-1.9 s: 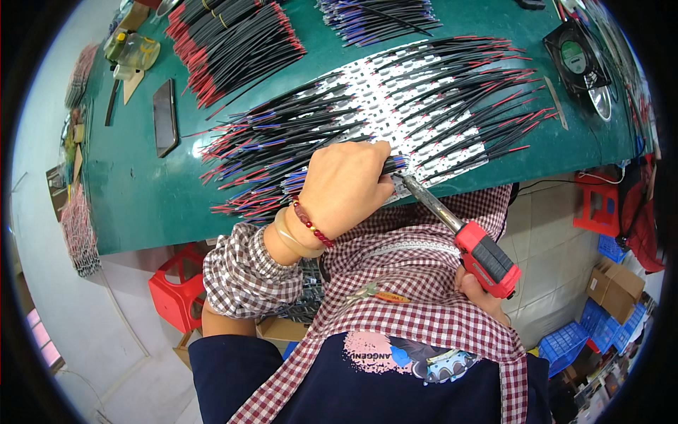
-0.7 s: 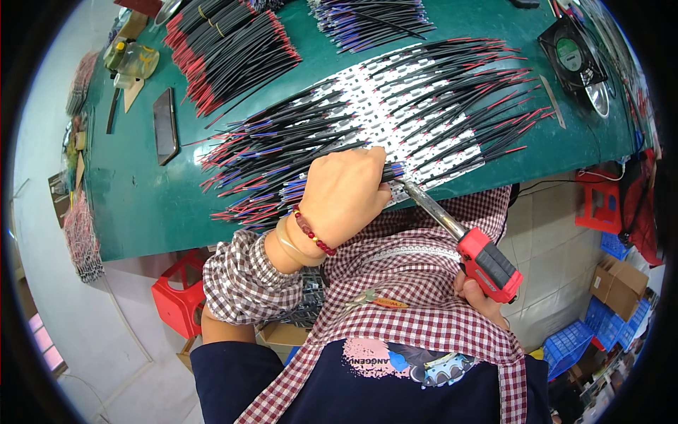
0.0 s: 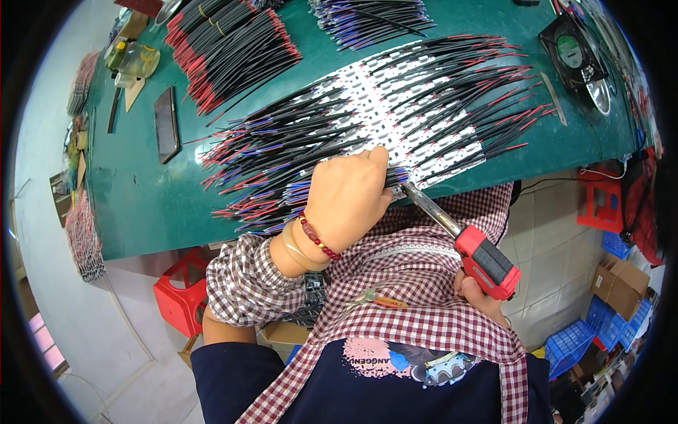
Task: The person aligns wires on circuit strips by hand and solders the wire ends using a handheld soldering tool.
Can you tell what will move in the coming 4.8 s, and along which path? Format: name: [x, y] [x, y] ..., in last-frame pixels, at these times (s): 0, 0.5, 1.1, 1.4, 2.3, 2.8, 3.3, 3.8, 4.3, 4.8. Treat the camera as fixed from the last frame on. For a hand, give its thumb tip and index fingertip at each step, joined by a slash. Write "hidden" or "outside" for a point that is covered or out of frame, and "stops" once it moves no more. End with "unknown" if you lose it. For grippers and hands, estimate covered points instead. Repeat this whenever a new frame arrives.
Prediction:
red soldering gun: [479, 254] [478, 253] [491, 255] [498, 255] [480, 255] [489, 269] [478, 257] stops
bunch of black wires with blue tips: [392, 176] [392, 178] [392, 178] [376, 172] [391, 181] [389, 182] [387, 183] [392, 181] [392, 179] [386, 177]
right hand: [457, 281]/[457, 275] [458, 282]/[456, 274] [468, 280]/[461, 273] [478, 279]/[472, 263] [458, 281]/[456, 281] stops

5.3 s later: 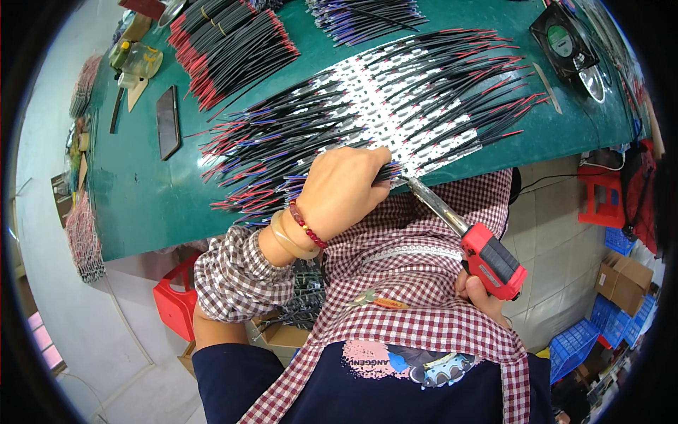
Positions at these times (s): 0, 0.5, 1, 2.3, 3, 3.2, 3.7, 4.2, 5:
red soldering gun: [485, 253] [484, 253] [489, 254] [485, 249] [485, 249] [487, 250] [546, 230] [599, 216] [630, 201]
bunch of black wires with blue tips: [387, 172] [389, 174] [393, 174] [392, 175] [392, 176] [394, 176] [299, 156] [428, 141] [422, 120]
left hand: [383, 180]/[372, 172] [384, 182]/[372, 174] [386, 183]/[373, 175] [386, 185]/[370, 175] [384, 186]/[371, 176] [383, 186]/[372, 176] [297, 158]/[287, 161] [429, 158]/[412, 111] [416, 128]/[409, 118]
right hand: [463, 280]/[461, 281] [461, 283]/[459, 279] [464, 280]/[462, 279] [464, 279]/[461, 279] [465, 276]/[463, 278] [465, 276]/[463, 278] [526, 252]/[519, 229] [587, 231]/[576, 203] [619, 217]/[605, 181]

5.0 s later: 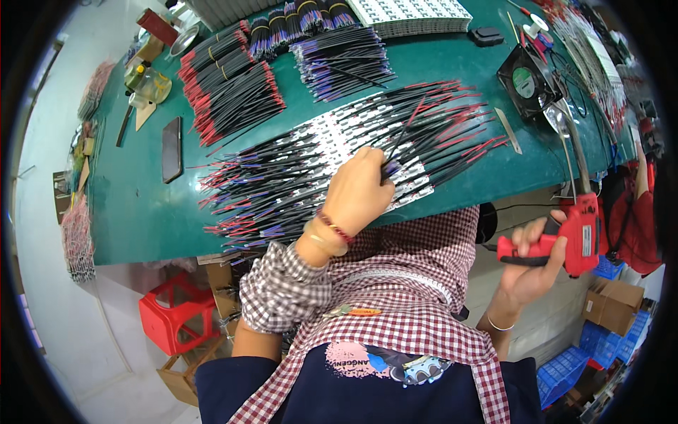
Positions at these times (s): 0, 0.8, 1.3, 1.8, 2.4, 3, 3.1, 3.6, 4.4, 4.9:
red soldering gun: [579, 228] [533, 159] [561, 176] [562, 174] [574, 177] [575, 175] [576, 176] [558, 161] [465, 115] [346, 99]
bunch of black wires with blue tips: [388, 170] [377, 145] [372, 140] [376, 139] [385, 144] [387, 148] [388, 146] [338, 135] [356, 97] [204, 122]
left hand: [382, 177]/[377, 168] [375, 166]/[358, 117] [366, 153]/[359, 119] [373, 151]/[365, 123] [373, 149]/[370, 133] [376, 153]/[372, 141] [373, 151]/[371, 142] [350, 147]/[353, 139] [355, 110]/[348, 101] [222, 105]/[196, 97]
right hand: [566, 243]/[553, 213] [519, 171]/[507, 145] [548, 184]/[539, 163] [547, 183]/[540, 163] [559, 185]/[551, 161] [561, 183]/[553, 161] [563, 186]/[554, 162] [540, 174]/[528, 144] [446, 128]/[437, 111] [329, 121]/[324, 113]

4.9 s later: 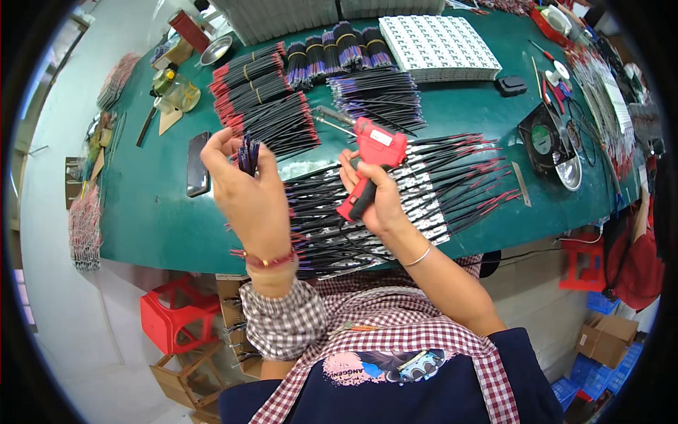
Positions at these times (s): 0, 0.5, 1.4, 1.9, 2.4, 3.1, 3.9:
red soldering gun: [378, 143] [482, 174] [439, 192] [435, 198] [444, 198] [438, 201] [457, 198]
bunch of black wires with blue tips: [248, 157] [349, 142] [359, 155] [364, 156] [366, 156] [366, 161] [364, 163]
left hand: [267, 142]/[241, 130] [358, 154]/[347, 149] [359, 160]/[351, 159] [361, 163]/[355, 160] [361, 164]/[354, 159] stops
right hand: [360, 163]/[355, 153] [465, 195]/[457, 182] [425, 219]/[426, 220] [423, 223]/[422, 229] [428, 224]/[428, 217] [426, 225]/[425, 225] [440, 224]/[436, 223]

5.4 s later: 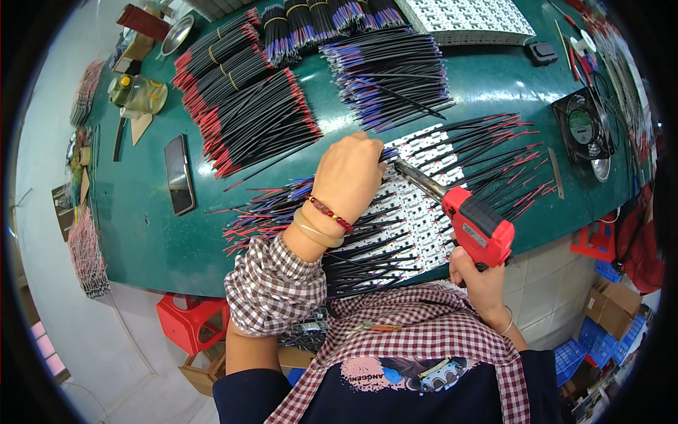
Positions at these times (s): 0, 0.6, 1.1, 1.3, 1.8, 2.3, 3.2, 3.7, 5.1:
red soldering gun: [471, 220] [475, 222] [471, 222] [471, 222] [477, 222] [476, 224] [471, 224] [502, 231] [477, 238]
right hand: [458, 246]/[456, 259] [458, 252]/[457, 236] [454, 250]/[452, 251] [454, 250]/[452, 249] [458, 253]/[456, 236] [456, 252]/[455, 240] [452, 253]/[457, 253] [480, 260]/[479, 238] [458, 267]/[457, 250]

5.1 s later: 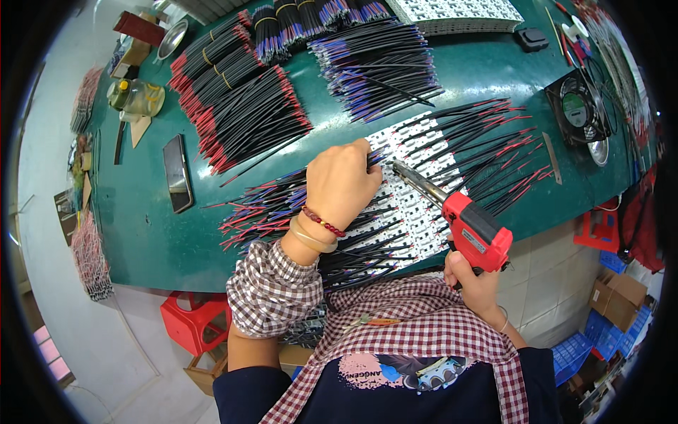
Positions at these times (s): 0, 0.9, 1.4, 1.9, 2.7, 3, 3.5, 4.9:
red soldering gun: [470, 226] [471, 223] [463, 227] [476, 226] [471, 228] [474, 227] [462, 226] [515, 230]
bunch of black wires with blue tips: [374, 158] [381, 150] [381, 151] [380, 151] [383, 162] [382, 162] [360, 175] [373, 187]
left hand: [373, 164]/[362, 161] [371, 159]/[363, 157] [371, 160]/[363, 158] [371, 159]/[362, 157] [376, 169]/[365, 165] [374, 170]/[364, 165] [358, 181]/[347, 172] [381, 189]/[370, 185]
right hand: [452, 256]/[451, 238] [449, 254]/[448, 244] [439, 262]/[453, 242] [455, 254]/[456, 234] [453, 256]/[454, 247] [453, 256]/[453, 243] [446, 255]/[452, 244] [498, 251]/[486, 248]

